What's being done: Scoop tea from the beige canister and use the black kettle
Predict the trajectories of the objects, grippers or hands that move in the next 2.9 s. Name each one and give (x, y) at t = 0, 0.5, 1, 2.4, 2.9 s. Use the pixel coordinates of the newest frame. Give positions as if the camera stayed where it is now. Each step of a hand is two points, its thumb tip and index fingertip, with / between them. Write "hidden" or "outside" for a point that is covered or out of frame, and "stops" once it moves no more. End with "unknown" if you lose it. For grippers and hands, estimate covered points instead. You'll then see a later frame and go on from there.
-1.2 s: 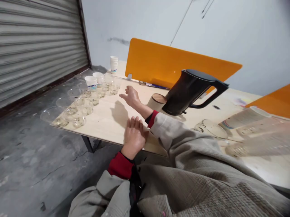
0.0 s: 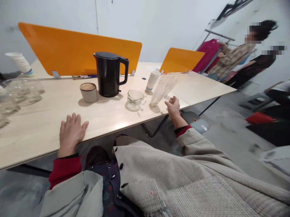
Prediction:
stack of clear plastic cups: (169, 87) (169, 87) (170, 86) hidden (178, 96)

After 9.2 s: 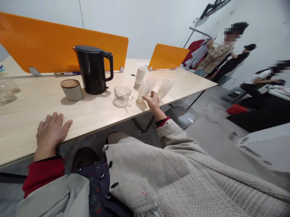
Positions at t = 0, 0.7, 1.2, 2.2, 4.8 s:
clear plastic cup: hidden (147, 86) (147, 84) (65, 110) (64, 109)
right hand: (142, 96)/(149, 91) (146, 87)/(144, 87) (149, 81)/(147, 81) (74, 106)/(74, 108) (79, 89)/(83, 84)

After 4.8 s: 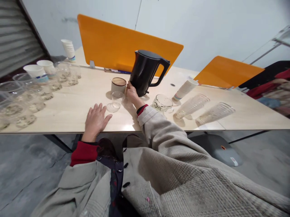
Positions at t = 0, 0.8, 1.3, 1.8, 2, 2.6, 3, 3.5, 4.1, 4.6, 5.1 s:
beige canister: (118, 87) (118, 88) (120, 84) (130, 93) (124, 105) (138, 108) (139, 115) (133, 118) (119, 116) stops
round wooden lid: (119, 81) (119, 82) (121, 77) (133, 86) (126, 99) (143, 101) (143, 108) (135, 110) (121, 111) (125, 103) (139, 110)
clear plastic cup: (116, 101) (116, 101) (116, 101) (116, 101) (116, 101) (111, 99) (117, 100) (122, 108) stops
left hand: (110, 115)/(106, 107) (110, 115)/(105, 108) (110, 115)/(106, 108) (109, 112)/(103, 103) (112, 116)/(109, 106) (116, 103)/(105, 90) (121, 101)/(115, 88) (121, 106)/(114, 88) (123, 128)/(113, 103) (122, 125)/(112, 105) (120, 124)/(110, 104)
right hand: (122, 85)/(125, 81) (116, 87)/(124, 78) (116, 82)/(124, 73) (130, 95)/(138, 77) (121, 110)/(128, 90) (138, 110)/(144, 95) (138, 116)/(142, 103) (130, 120)/(135, 103) (113, 120)/(121, 99) (118, 99)/(117, 99) (131, 112)/(137, 105)

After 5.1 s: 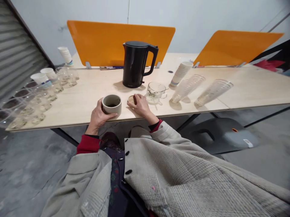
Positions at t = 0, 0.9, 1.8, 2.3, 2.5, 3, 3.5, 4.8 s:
long gold spoon: hidden (164, 81) (121, 99) (120, 102) (119, 106) (118, 109) (121, 98) (115, 88)
right hand: (127, 104)/(132, 96) (175, 82)/(170, 83) (132, 97)/(128, 99) (127, 102)/(123, 106) (124, 106)/(120, 110) (121, 108)/(120, 113) (134, 89)/(134, 94) (120, 85)/(120, 88)

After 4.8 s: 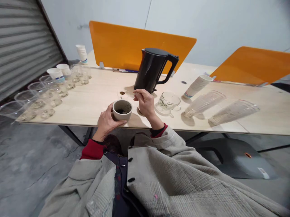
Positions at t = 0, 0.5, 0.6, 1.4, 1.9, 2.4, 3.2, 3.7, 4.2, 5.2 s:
beige canister: (122, 112) (122, 111) (122, 111) (121, 111) (121, 110) (121, 111) (119, 111) (128, 111) (133, 79) (125, 84)
round wooden lid: (141, 110) (141, 110) (141, 110) (141, 110) (141, 110) (144, 108) (119, 106) (132, 104) (135, 71) (126, 77)
long gold spoon: (129, 93) (131, 89) (133, 88) (173, 103) (175, 104) (175, 104) (175, 104) (175, 104) hidden hidden
left hand: (124, 121)/(115, 103) (124, 121)/(115, 103) (124, 120)/(115, 103) (124, 119)/(114, 102) (124, 119)/(114, 103) (124, 120)/(114, 103) (124, 120)/(115, 103) (125, 123)/(117, 102) (124, 123)/(123, 116) (124, 123)/(124, 117)
right hand: (135, 91)/(133, 94) (140, 89)/(137, 90) (145, 87)/(142, 89) (181, 97)/(178, 99) (153, 109)/(155, 102) (139, 109)/(145, 101) (115, 112)/(118, 99) (125, 109)/(127, 96) (129, 75)/(135, 65) (121, 80)/(124, 77)

